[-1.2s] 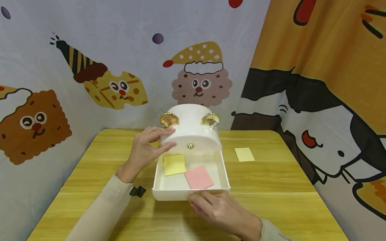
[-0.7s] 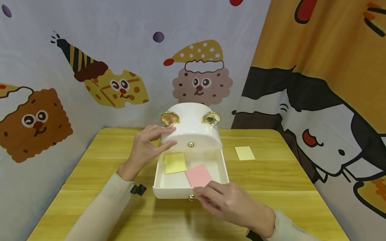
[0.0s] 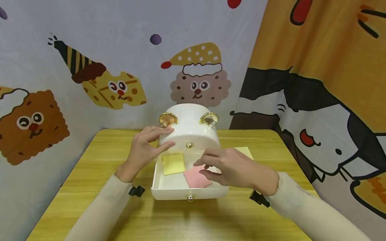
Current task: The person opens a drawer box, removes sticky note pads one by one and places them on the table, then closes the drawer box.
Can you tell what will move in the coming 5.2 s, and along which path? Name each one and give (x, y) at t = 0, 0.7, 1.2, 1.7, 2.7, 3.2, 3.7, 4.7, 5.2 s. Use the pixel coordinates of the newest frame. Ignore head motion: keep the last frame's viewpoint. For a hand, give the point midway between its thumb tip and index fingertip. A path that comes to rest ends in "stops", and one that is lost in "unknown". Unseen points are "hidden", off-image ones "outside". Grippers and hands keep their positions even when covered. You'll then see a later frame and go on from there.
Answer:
right hand: (200, 172) (198, 174) (195, 174) (198, 182) (198, 180) (197, 181) (198, 182) stops

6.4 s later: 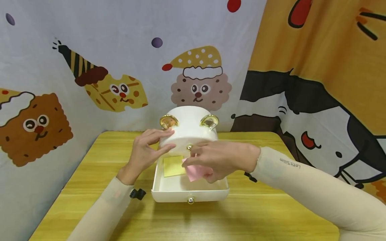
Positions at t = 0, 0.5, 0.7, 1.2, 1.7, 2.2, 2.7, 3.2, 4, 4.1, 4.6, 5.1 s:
pink sticky note pad: (198, 171) (200, 170) (202, 169) (207, 165) (211, 162) (214, 161) (217, 159) (222, 158) (230, 155) (231, 154) (236, 151) (239, 148)
right hand: (196, 173) (198, 174) (200, 173) (205, 168) (209, 168) (212, 165) (215, 165) (220, 163) (229, 159) (230, 159) (234, 154) (238, 150)

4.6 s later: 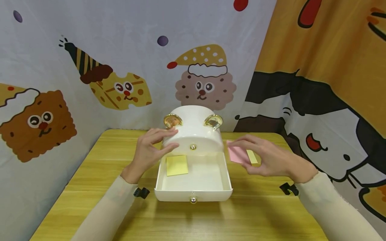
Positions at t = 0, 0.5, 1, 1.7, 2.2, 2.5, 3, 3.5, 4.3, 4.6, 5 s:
pink sticky note pad: (239, 153) (242, 150) (243, 151) (241, 150) (239, 150) (238, 151) (236, 151) (235, 152) (232, 155) stops

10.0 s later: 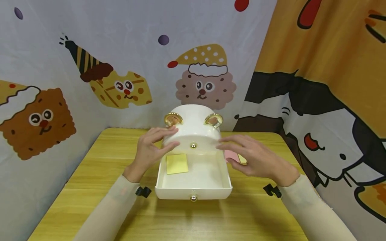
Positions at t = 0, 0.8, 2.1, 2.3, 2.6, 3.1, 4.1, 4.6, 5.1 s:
right hand: (225, 155) (215, 160) (197, 167) (195, 168) (191, 169) (186, 170) (177, 172) stops

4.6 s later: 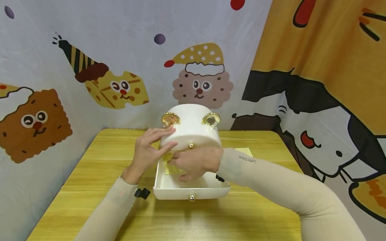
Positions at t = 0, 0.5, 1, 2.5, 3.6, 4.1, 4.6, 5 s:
yellow sticky note pad: (173, 166) (173, 166) (173, 168) (178, 172) (181, 171) (184, 170) (186, 170) (187, 170)

